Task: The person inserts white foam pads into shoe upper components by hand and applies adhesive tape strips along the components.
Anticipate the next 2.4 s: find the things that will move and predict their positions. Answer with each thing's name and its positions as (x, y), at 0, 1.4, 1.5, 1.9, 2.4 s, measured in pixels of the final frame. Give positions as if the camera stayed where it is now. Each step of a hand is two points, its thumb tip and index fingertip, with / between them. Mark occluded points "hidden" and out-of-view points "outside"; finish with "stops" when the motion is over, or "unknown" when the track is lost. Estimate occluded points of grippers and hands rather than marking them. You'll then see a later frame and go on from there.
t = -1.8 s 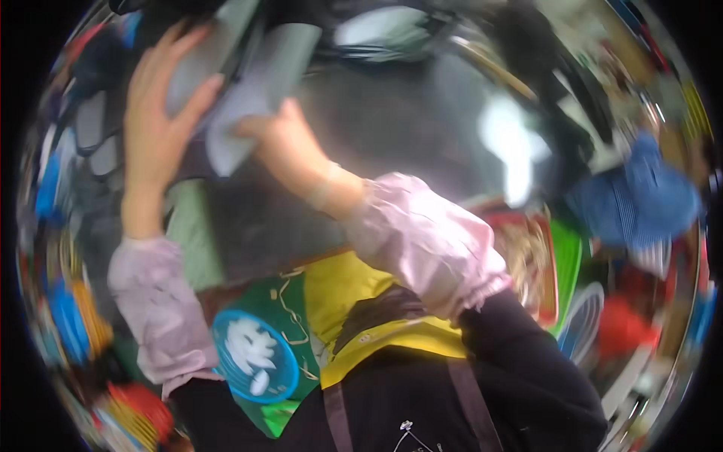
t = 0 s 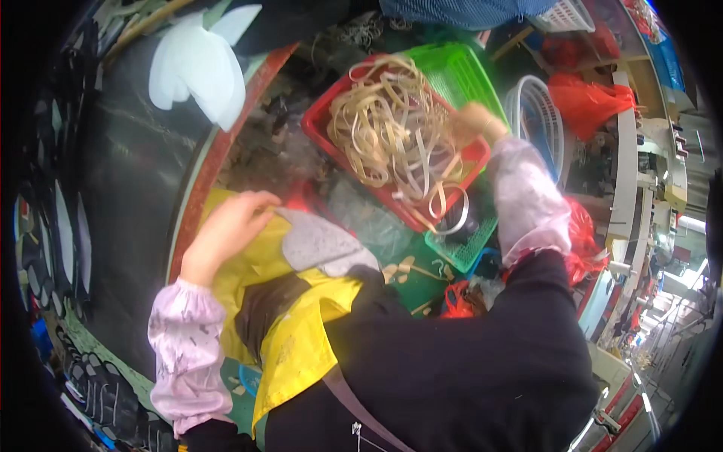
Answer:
long beige-backed white adhesive tape strip: (395, 127) (319, 72) (306, 104) (335, 134) outside
left hand: (273, 219)/(281, 206) (324, 86)/(330, 103) (303, 121)/(314, 134) (288, 122)/(302, 129) (433, 28)/(419, 16)
right hand: (448, 128)/(459, 125) (417, 1)/(409, 8) (396, 52)/(395, 53) (434, 37)/(432, 54) outside

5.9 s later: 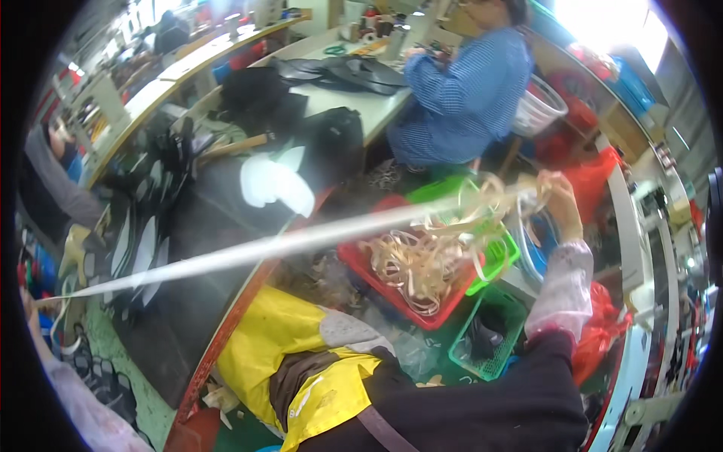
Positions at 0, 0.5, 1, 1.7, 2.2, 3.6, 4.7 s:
long beige-backed white adhesive tape strip: (305, 240) (253, 262) (191, 290) (234, 355) (262, 265) (209, 240) (229, 280)
right hand: (550, 183)/(545, 178) (590, 174)/(584, 168) (376, 295)/(360, 273) (297, 265)/(275, 223) (381, 228)/(391, 240) (205, 233)/(205, 222) (309, 220)/(320, 221)

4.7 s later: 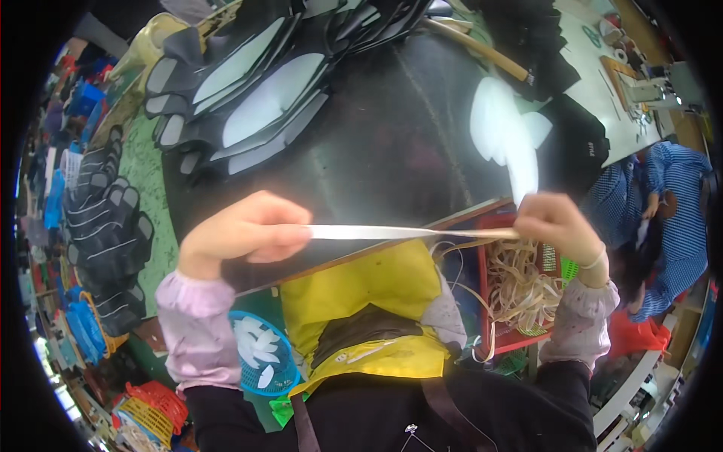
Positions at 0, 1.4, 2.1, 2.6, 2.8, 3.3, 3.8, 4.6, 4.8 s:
long beige-backed white adhesive tape strip: (395, 233) (393, 226) (344, 201) (402, 179) (435, 169) (488, 208) (402, 227) (321, 235) (329, 238)
black shoe upper with white pad: (239, 59) (239, 59) (239, 59) (249, 47) (262, 35) (185, 87) (350, 204) stops
left hand: (310, 234)/(279, 254) (370, 200)/(372, 223) (302, 209)/(306, 245) (256, 65)/(248, 32) (248, 73)/(252, 47) (206, 137)/(200, 120) (292, 270)/(297, 242) (311, 276)/(299, 233) (311, 280)/(306, 235)
right hand: (519, 223)/(524, 231) (395, 201)/(383, 190) (434, 176)/(435, 146) (424, 178)/(417, 206) (448, 178)/(440, 210) (496, 205)/(487, 236) (413, 219)/(426, 256) (332, 243)/(350, 247) (357, 248)/(373, 249)

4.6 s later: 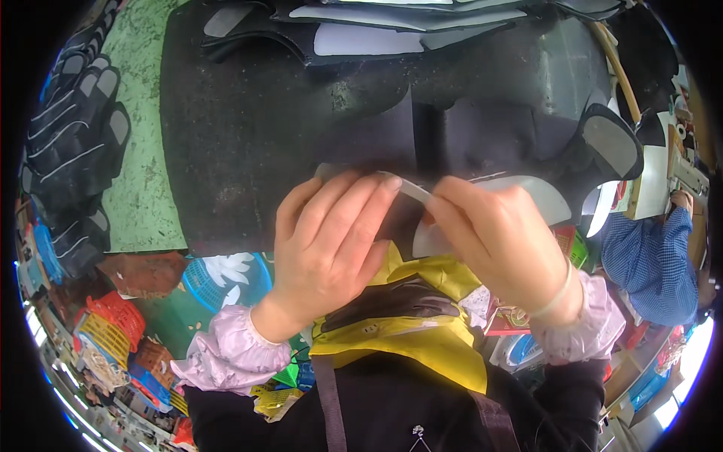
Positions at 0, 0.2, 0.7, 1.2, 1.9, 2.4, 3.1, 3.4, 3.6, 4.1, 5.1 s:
long beige-backed white adhesive tape strip: (415, 192) (421, 199) (446, 200) (450, 186) (429, 184) (461, 187) (460, 184) (431, 165) (425, 166) (454, 174) (454, 179)
black shoe upper with white pad: (469, 158) (465, 159) (459, 172) (469, 174) (444, 178) (460, 178) (464, 181) (473, 173) (449, 165) (481, 176) (466, 166)
left hand: (369, 238)/(391, 184) (365, 241)/(392, 186) (360, 244)/(401, 196) (369, 249)/(422, 196) (366, 224)/(397, 198) (387, 194)/(412, 190) (383, 196)/(405, 192) (354, 200)/(360, 200) (330, 226)/(347, 228) (386, 181)/(406, 175) (426, 246)/(450, 241)
right hand: (434, 211)/(450, 220) (462, 227)/(479, 233) (514, 214)/(532, 196) (510, 174)/(525, 163) (513, 208)/(524, 208) (515, 206)/(528, 203) (513, 204)/(525, 202) (508, 198)/(522, 197) (505, 199)/(520, 198) (509, 202)/(526, 198) (526, 199)/(540, 201)

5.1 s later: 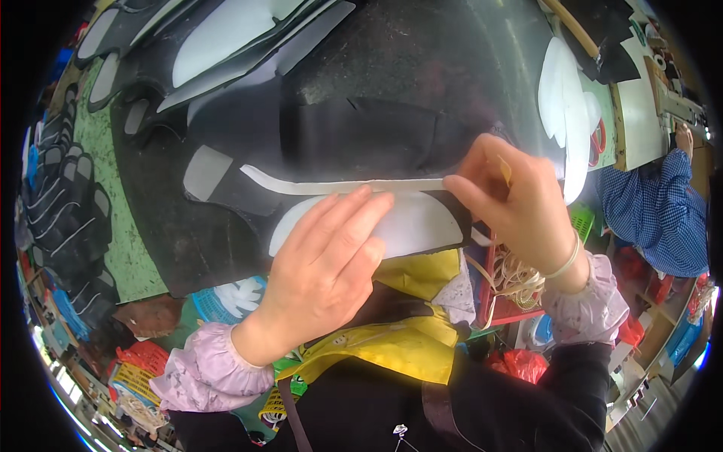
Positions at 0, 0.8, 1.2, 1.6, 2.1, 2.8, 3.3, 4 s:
long beige-backed white adhesive tape strip: (361, 185) (369, 188) (344, 188) (346, 178) (306, 218) (499, 127) (504, 204) (461, 193)
black shoe upper with white pad: (345, 175) (351, 176) (350, 172) (312, 179) (267, 225) (51, 295) (45, 316) (45, 316)
left hand: (356, 256)/(368, 250) (395, 251)/(429, 206) (403, 240)/(444, 178) (373, 243)/(404, 193) (320, 265)/(352, 218) (100, 251)/(71, 227) outside (187, 3)/outside
right hand: (453, 185)/(474, 181) (484, 165)/(492, 158) (480, 151)/(495, 141) (478, 137)/(480, 136) (407, 181)/(407, 169) (500, 124)/(521, 136) (506, 208)/(512, 209) (474, 191)/(475, 186)

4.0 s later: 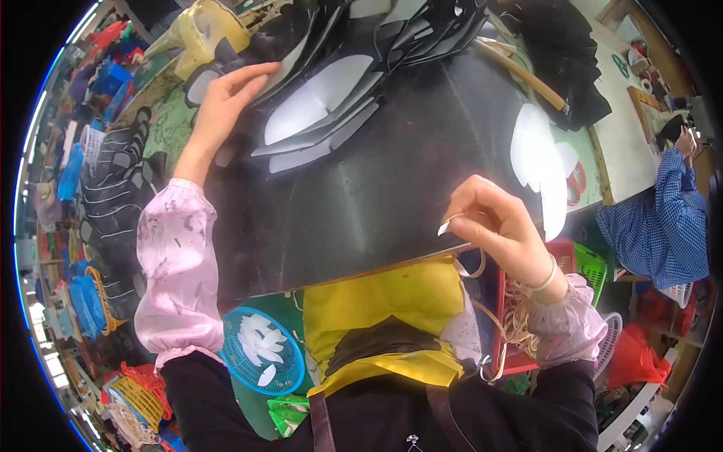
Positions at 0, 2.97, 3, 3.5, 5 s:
long beige-backed white adhesive tape strip: (447, 225) (337, 261) (336, 258) (350, 239) (365, 237)
black shoe upper with white pad: (288, 62) (385, 217) (384, 216) (376, 224) (385, 223)
left hand: (271, 83)/(282, 68) (319, 279)/(319, 255) (317, 278)/(318, 255) (317, 278)/(319, 253) (377, 291)/(399, 254)
right hand: (455, 222)/(457, 220) (363, 259)/(370, 253) (361, 260)/(366, 254) (405, 244)/(409, 221) (419, 228)/(429, 217)

